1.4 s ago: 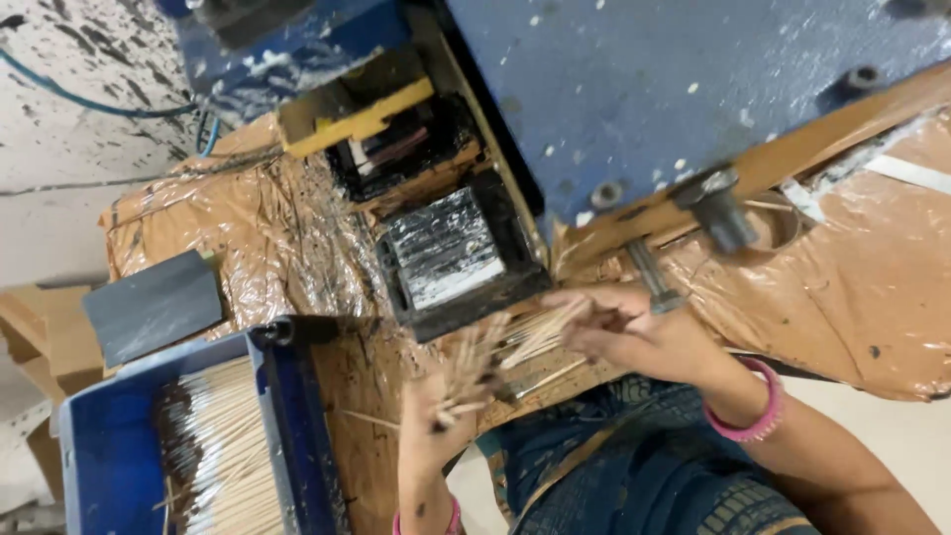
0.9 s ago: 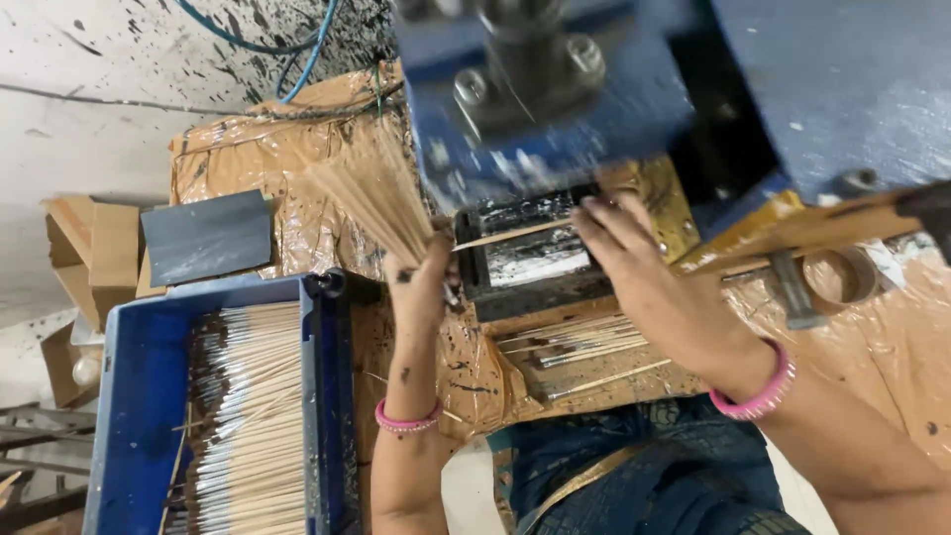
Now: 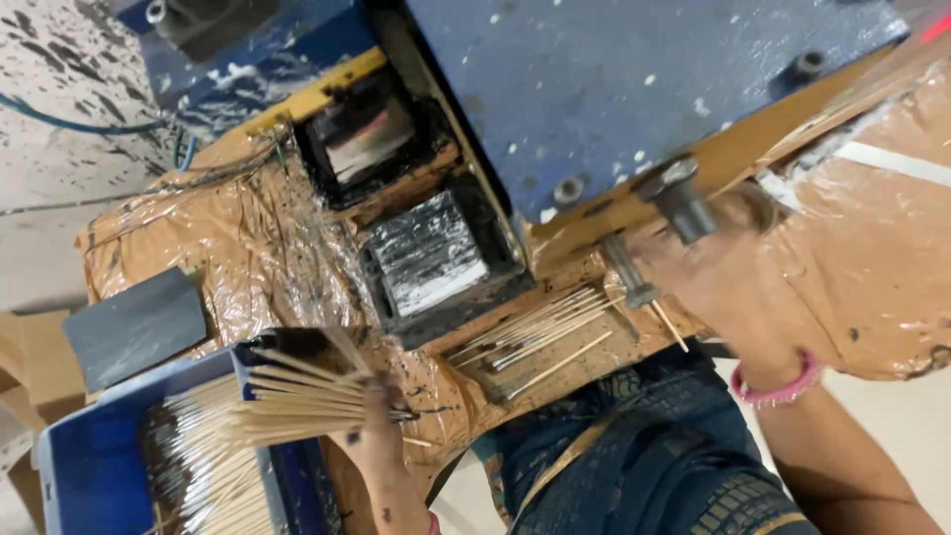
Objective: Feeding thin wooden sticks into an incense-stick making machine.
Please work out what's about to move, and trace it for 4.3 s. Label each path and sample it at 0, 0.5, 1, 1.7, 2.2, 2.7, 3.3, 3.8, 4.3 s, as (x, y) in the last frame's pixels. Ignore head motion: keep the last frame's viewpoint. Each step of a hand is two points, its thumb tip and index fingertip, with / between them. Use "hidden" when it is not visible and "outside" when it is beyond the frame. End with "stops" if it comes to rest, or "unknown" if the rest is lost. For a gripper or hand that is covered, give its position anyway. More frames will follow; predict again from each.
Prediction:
bundle of thin wooden sticks: (309, 404) (272, 297) (306, 264) (437, 386) (305, 276) (297, 319) (363, 352) (289, 246) (350, 345)
thin wooden stick: hidden hidden hidden (503, 334) (472, 307) (436, 276) hidden hidden hidden
left hand: (385, 379)/(380, 372) (357, 305)/(357, 294) (377, 287)/(385, 291) (430, 395)/(430, 379) (370, 289)/(367, 288) (366, 316)/(360, 306) (424, 381)/(426, 374) (360, 273)/(355, 264) (384, 344)/(384, 334)
right hand: (638, 258)/(649, 255) (513, 276)/(472, 269) (508, 244)/(482, 225) (530, 333)/(512, 315) (555, 262)/(541, 256) (550, 269)/(516, 244) (536, 320)/(516, 308) (538, 250)/(522, 233) (601, 229)/(587, 205)

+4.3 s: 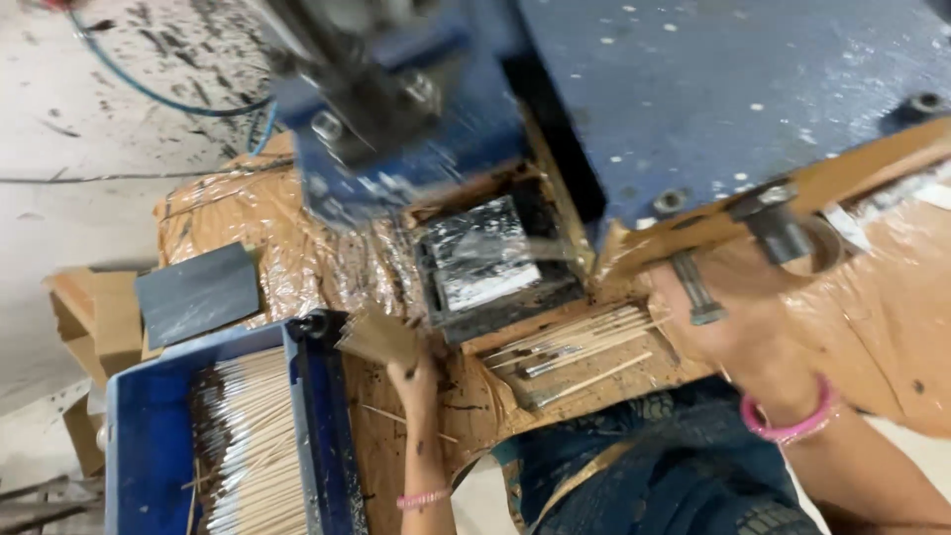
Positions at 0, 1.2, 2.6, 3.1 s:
bundle of thin wooden sticks: (383, 340) (316, 260) (335, 253) (338, 349)
left hand: (416, 343)/(416, 332) (408, 279)/(400, 257) (410, 278)/(399, 262) (387, 348)/(383, 349)
right hand: (650, 246)/(638, 221) (550, 258)/(523, 210) (602, 263)/(561, 226) (713, 266)/(708, 255)

